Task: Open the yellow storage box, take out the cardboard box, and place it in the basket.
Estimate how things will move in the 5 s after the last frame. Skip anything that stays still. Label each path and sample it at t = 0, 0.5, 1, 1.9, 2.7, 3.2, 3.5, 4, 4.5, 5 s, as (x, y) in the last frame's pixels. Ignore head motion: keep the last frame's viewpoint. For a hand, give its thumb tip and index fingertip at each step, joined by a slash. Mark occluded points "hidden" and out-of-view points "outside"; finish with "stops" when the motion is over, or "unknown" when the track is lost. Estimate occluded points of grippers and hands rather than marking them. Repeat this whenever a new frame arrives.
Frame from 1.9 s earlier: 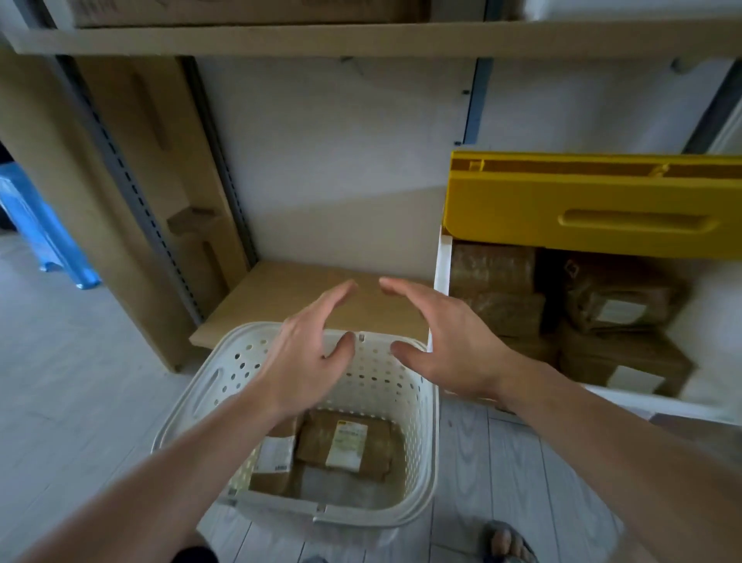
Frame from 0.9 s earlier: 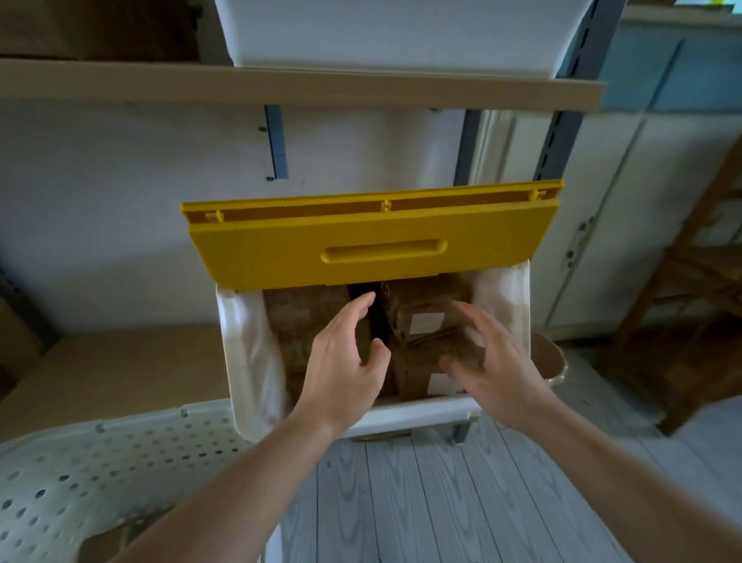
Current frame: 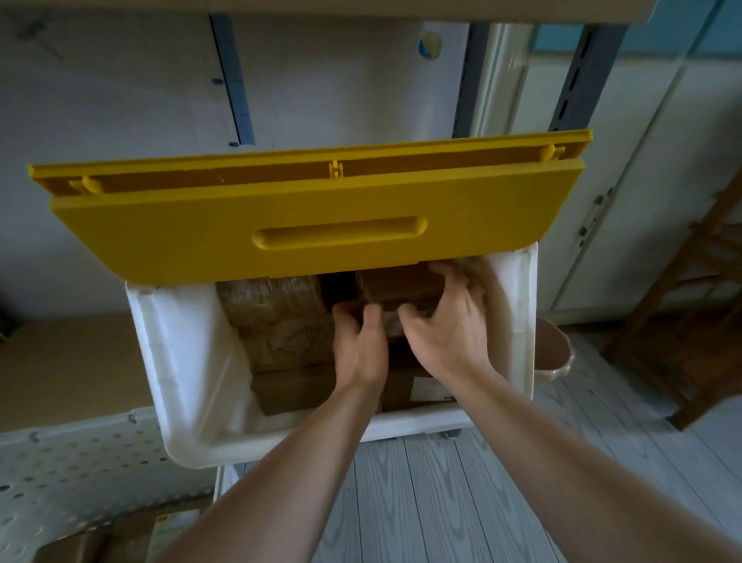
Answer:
taped cardboard box with large white label: (400, 297) (398, 334) (329, 389) outside outside outside outside outside outside outside
left hand: (373, 300)/(366, 297) (391, 306)/(363, 347) (298, 434)/(259, 347) outside outside outside outside outside outside outside
right hand: (406, 305)/(428, 264) (442, 288)/(460, 275) (347, 358)/(362, 346) outside outside outside outside outside outside outside

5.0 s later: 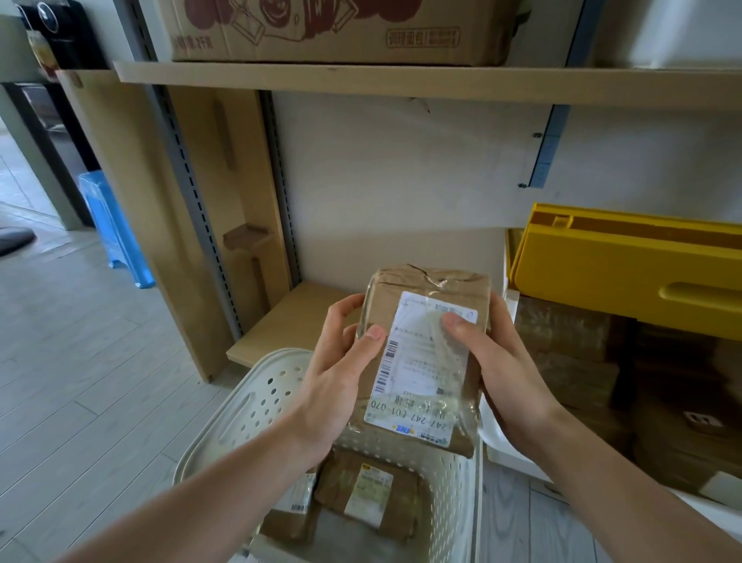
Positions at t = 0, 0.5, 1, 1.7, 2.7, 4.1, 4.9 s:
taped cardboard box with large white label: (422, 358) (405, 315) (386, 315) (405, 325) (398, 351) (357, 458) (366, 550)
left hand: (382, 332)/(378, 301) (349, 302)/(368, 302) (331, 300)/(310, 307) (391, 340)/(364, 265) (363, 341)/(353, 297) (322, 433)/(317, 436) (341, 507)/(317, 524)
right hand: (443, 316)/(459, 272) (436, 317)/(479, 290) (417, 361)/(478, 258) (427, 341)/(448, 325) (422, 346)/(441, 313) (364, 436)/(367, 427) (351, 501)/(357, 506)

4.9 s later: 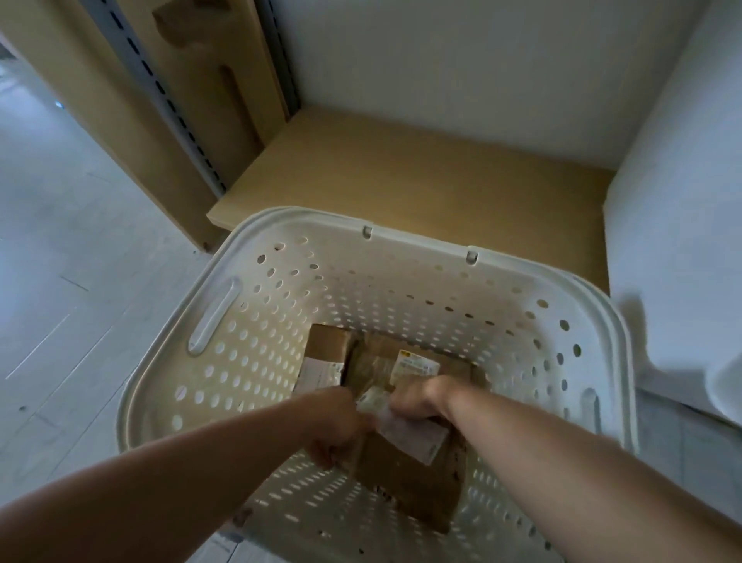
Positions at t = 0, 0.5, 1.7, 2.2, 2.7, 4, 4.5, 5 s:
taped cardboard box with large white label: (412, 455) (397, 457) (400, 458) (396, 454) (376, 444) stops
left hand: (379, 416)/(349, 432) (373, 449)/(344, 459) (376, 457)/(351, 455) (322, 426)/(308, 429) (316, 425)/(335, 381) (352, 432)/(369, 311) unknown
right hand: (390, 399)/(397, 398) (400, 409)/(394, 394) (431, 443)/(406, 391) (419, 418)/(397, 393) (440, 444)/(392, 385) (436, 473)/(408, 302) unknown

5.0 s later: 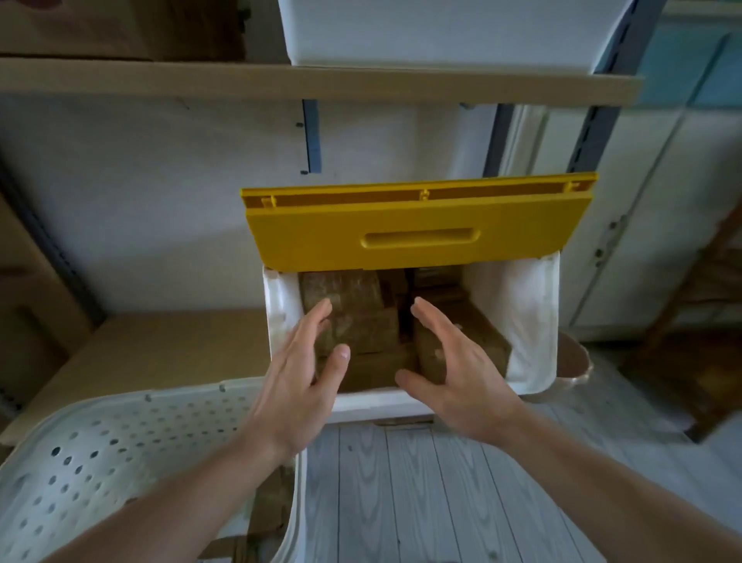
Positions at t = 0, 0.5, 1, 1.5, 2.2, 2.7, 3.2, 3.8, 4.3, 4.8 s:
taped cardboard box with small torn label: (342, 290) (342, 290) (346, 291) (379, 297) (371, 345) (228, 333) (164, 355) (158, 349) (139, 350) (146, 344)
left hand: (349, 339)/(330, 293) (342, 316)/(318, 283) (358, 303)/(322, 276) (364, 297)/(345, 288) (353, 366)/(322, 306) (159, 353)/(156, 309) (92, 344)/(145, 338) (75, 355)/(59, 313) (40, 345)/(47, 317) (52, 342)/(69, 310)
right hand: (391, 372)/(415, 293) (364, 332)/(385, 280) (352, 316)/(377, 275) (387, 310)/(397, 289) (414, 335)/(415, 310) (296, 318)/(280, 297) (207, 329)/(184, 315) (199, 339)/(197, 336) (181, 324)/(190, 293) (146, 346)/(191, 294)

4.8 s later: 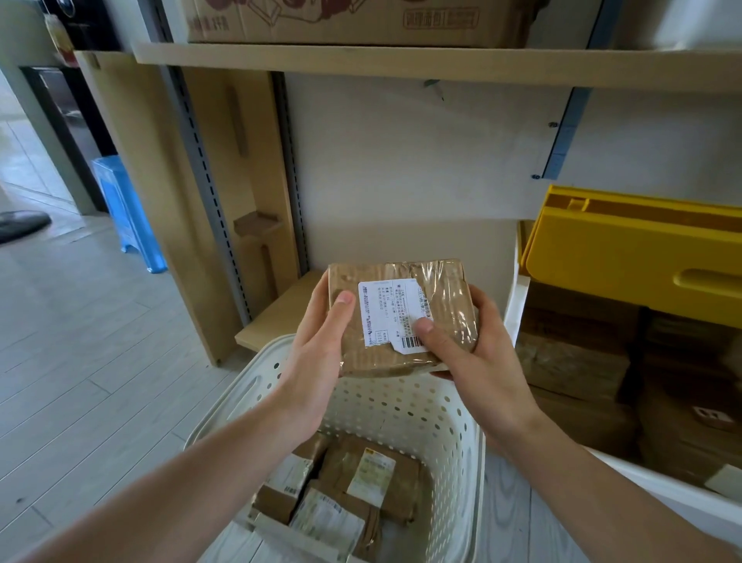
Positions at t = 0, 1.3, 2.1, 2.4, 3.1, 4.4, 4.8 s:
taped cardboard box with small torn label: (401, 317) (415, 304) (414, 307) (410, 306) (398, 364) (384, 463) (388, 513)
left hand: (353, 293)/(357, 268) (377, 287)/(374, 314) (376, 299)/(363, 272) (366, 284)/(357, 269) (374, 336)/(354, 285) (390, 470)/(370, 416) (359, 488)/(357, 489)
right hand: (418, 323)/(450, 282) (457, 294)/(472, 241) (449, 312)/(477, 247) (452, 307)/(474, 248) (408, 357)/(423, 324) (406, 462)/(352, 396) (407, 489)/(364, 469)

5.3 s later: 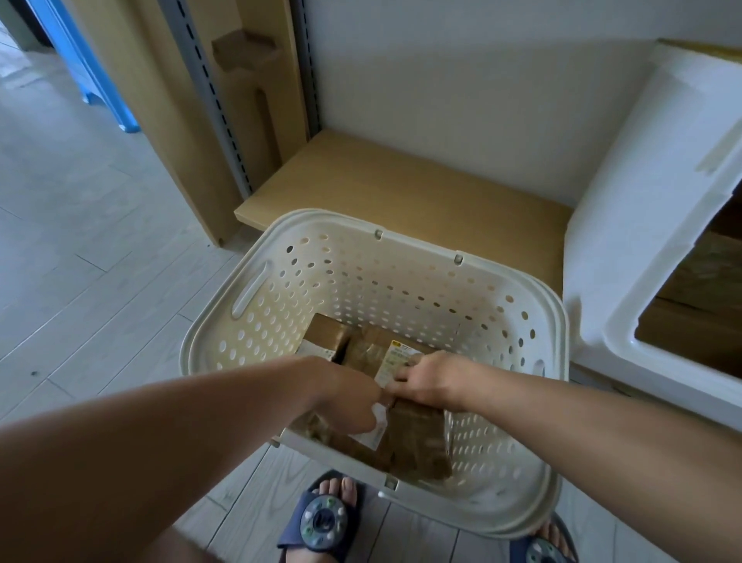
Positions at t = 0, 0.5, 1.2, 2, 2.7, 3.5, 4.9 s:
taped cardboard box with small torn label: (415, 432) (418, 435) (422, 432) (343, 371) (330, 321) (322, 325) (509, 441)
left hand: (370, 410)/(379, 394) (369, 403)/(372, 398) (353, 396)/(351, 400) (336, 374)/(324, 321) (347, 322)/(326, 261) (339, 334)/(325, 294) outside
right hand: (397, 391)/(383, 383) (411, 383)/(385, 376) (432, 383)/(399, 370) (359, 357)/(346, 328) (350, 310)/(340, 312) (337, 318)/(342, 310) outside

